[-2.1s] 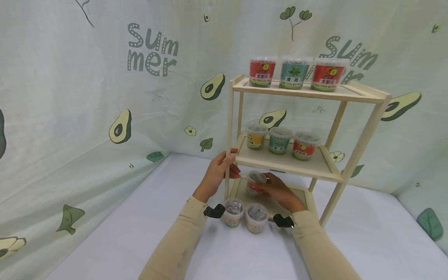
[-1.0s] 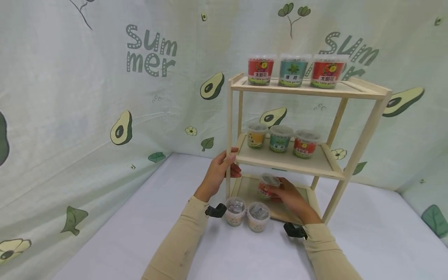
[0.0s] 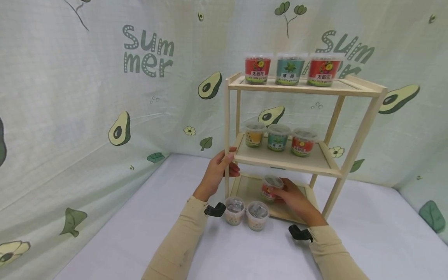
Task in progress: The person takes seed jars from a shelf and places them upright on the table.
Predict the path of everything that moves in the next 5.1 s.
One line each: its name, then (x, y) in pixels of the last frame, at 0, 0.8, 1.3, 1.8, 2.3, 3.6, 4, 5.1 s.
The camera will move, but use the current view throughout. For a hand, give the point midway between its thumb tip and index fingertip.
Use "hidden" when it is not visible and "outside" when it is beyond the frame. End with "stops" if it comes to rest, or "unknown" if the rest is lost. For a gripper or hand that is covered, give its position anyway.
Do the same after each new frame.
red-label seed jar: (272, 187) (276, 191) (278, 194) (280, 196) (283, 198) (291, 202) (291, 208) (285, 219)
right hand: (274, 185) (279, 188) (281, 189) (284, 191) (287, 193) (296, 199) (296, 206) (289, 215)

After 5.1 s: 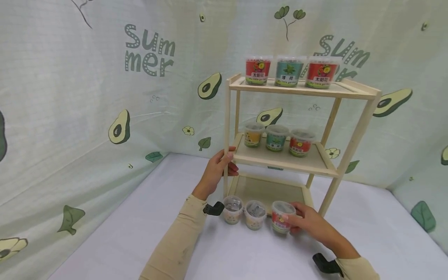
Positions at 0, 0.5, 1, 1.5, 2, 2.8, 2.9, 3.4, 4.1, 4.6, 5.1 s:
right hand: (287, 214) (286, 214) (285, 215) (284, 217) (283, 217) (285, 220) (285, 220) (286, 219) (295, 210) (303, 202) (308, 195)

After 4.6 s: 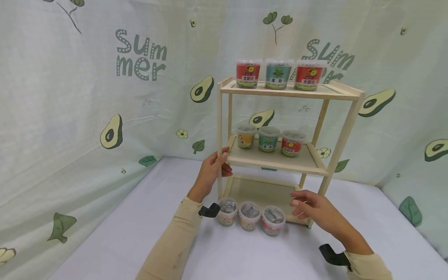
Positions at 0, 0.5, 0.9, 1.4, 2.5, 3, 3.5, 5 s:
right hand: (295, 201) (299, 194) (297, 184) (302, 165) (303, 137) (306, 127) (307, 123) (297, 133)

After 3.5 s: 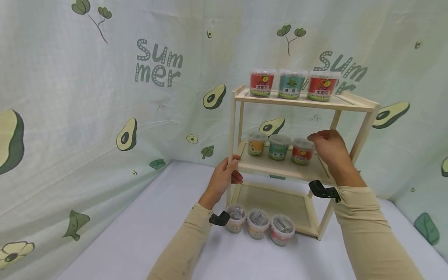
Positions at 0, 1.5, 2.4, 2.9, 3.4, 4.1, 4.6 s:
red-label seed jar: (302, 152) (303, 152) (307, 148) (311, 147) (317, 154) (322, 166) (324, 180)
right hand: (319, 132) (308, 141) (314, 138) (319, 136) (321, 145) (331, 159) (335, 172)

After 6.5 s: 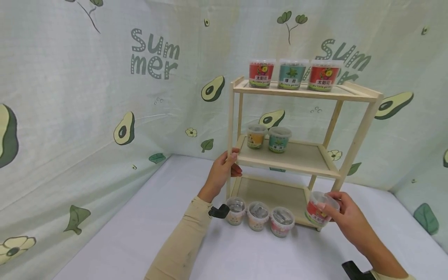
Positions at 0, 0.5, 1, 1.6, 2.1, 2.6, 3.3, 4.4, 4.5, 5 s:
red-label seed jar: (321, 209) (323, 220) (321, 225) (318, 230) (313, 230) (312, 231) (309, 230) stops
right hand: (327, 201) (328, 211) (328, 218) (323, 225) (319, 226) (315, 225) stops

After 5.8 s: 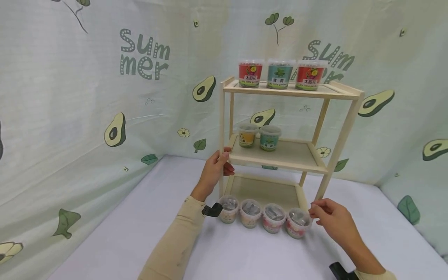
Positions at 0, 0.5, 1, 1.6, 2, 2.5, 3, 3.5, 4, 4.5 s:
right hand: (316, 208) (307, 198) (301, 189) (304, 176) (301, 155) (295, 141) (286, 133) (281, 131) (276, 132) (275, 132)

